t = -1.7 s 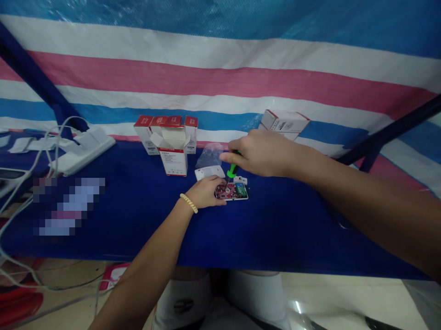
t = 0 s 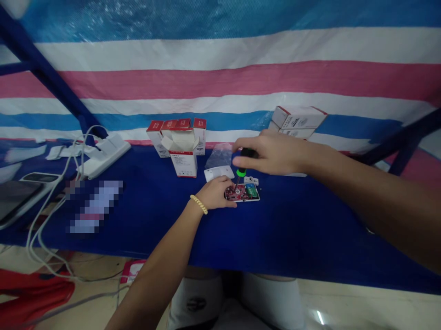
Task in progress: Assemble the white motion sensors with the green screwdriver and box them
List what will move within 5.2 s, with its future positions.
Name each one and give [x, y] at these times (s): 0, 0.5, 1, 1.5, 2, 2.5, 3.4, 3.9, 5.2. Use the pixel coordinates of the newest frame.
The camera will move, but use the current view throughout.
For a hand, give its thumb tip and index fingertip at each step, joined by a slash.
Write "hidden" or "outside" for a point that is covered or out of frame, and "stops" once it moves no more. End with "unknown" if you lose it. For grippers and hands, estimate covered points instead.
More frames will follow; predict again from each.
green and black screwdriver: [241, 171] [242, 173] [241, 172] [243, 171] [286, 164] [312, 189] [275, 172] [267, 177] [258, 177]
left hand: [237, 206]/[234, 189] [236, 206]/[233, 191] [237, 206]/[233, 191] [234, 194]/[233, 191] [233, 192]/[232, 193] [232, 188]/[232, 190] [240, 208]/[238, 197] [235, 211]/[237, 196] [237, 211]/[237, 197]
right hand: [238, 162]/[234, 157] [240, 165]/[237, 158] [239, 169]/[234, 153] [249, 165]/[240, 157] [295, 159]/[304, 146] [329, 182]/[339, 178] [288, 154]/[282, 149] [280, 167]/[275, 151] [253, 174]/[259, 160]

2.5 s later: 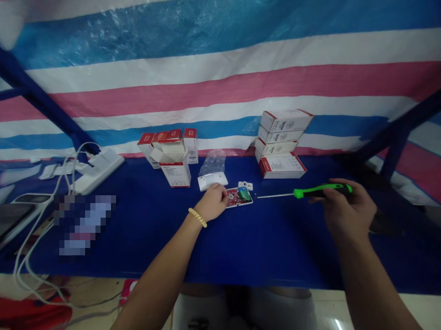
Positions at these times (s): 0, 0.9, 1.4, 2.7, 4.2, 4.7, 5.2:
white motion sensor with exposed red circuit board: [237, 197] [241, 205] [242, 206] stops
green and black screwdriver: [305, 192] [266, 182] [257, 193] [249, 200] [245, 221] [242, 206] [258, 186]
left hand: [226, 196]/[227, 198] [235, 216]/[233, 205] [231, 219]/[232, 204] [233, 220]/[232, 205] [237, 222]/[232, 207] [237, 220]/[232, 208] [241, 218]/[238, 205]
right hand: [321, 184]/[330, 179] [275, 159]/[271, 154] [267, 173]/[262, 157] [242, 182]/[248, 166] [238, 202]/[239, 187] [244, 181]/[237, 171] [263, 165]/[258, 163]

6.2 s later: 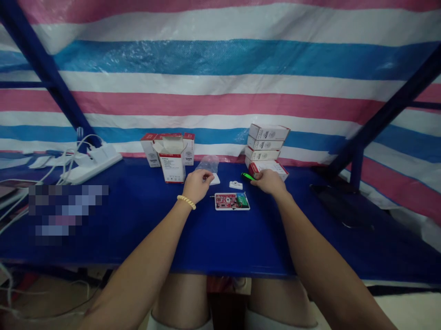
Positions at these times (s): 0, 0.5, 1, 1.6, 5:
left hand: [212, 176]/[213, 177] [224, 176]/[222, 181] [227, 180]/[221, 187] [226, 215]/[227, 189] [232, 213]/[231, 192]
right hand: [252, 183]/[256, 181] [223, 180]/[219, 179] [236, 181]/[236, 185] [246, 191]/[250, 195] unknown

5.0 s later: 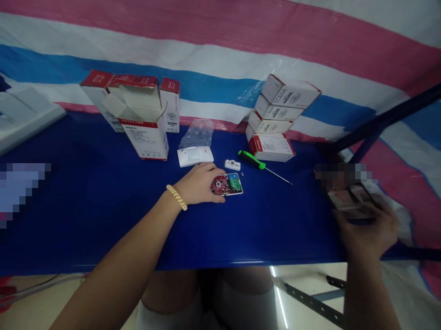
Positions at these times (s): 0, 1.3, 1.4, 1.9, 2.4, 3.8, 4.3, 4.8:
black smartphone: hidden [347, 193] [347, 194] [347, 194] hidden [341, 202] [331, 192] [332, 189]

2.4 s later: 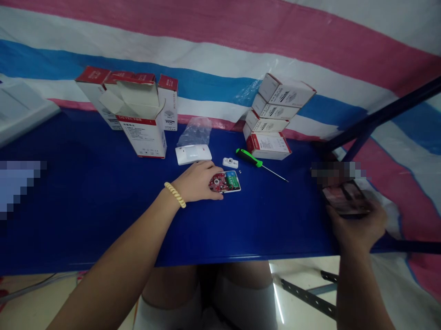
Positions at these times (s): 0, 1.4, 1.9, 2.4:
black smartphone: hidden [336, 198] [326, 189] [327, 186]

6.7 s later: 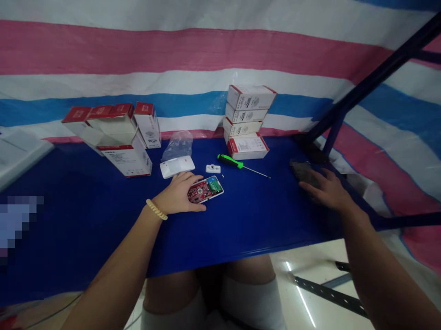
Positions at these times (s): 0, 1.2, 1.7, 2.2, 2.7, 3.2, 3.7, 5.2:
white motion sensor with exposed red circuit board: [205, 191] [199, 181] [204, 180] [206, 178] [201, 178] [200, 176] [199, 179] [201, 176]
left hand: [206, 209]/[204, 179] [203, 194]/[195, 171] [210, 195]/[199, 174] [214, 186]/[205, 169] [204, 187]/[200, 169] [206, 185]/[200, 166] [202, 191]/[197, 164] [200, 186]/[194, 152]
right hand: [300, 182]/[308, 171] [221, 169]/[221, 165] [218, 171]/[219, 168] [219, 171]/[216, 166] [219, 168]/[219, 163] [219, 171]/[218, 166] [217, 172]/[217, 167] [211, 182]/[206, 164]

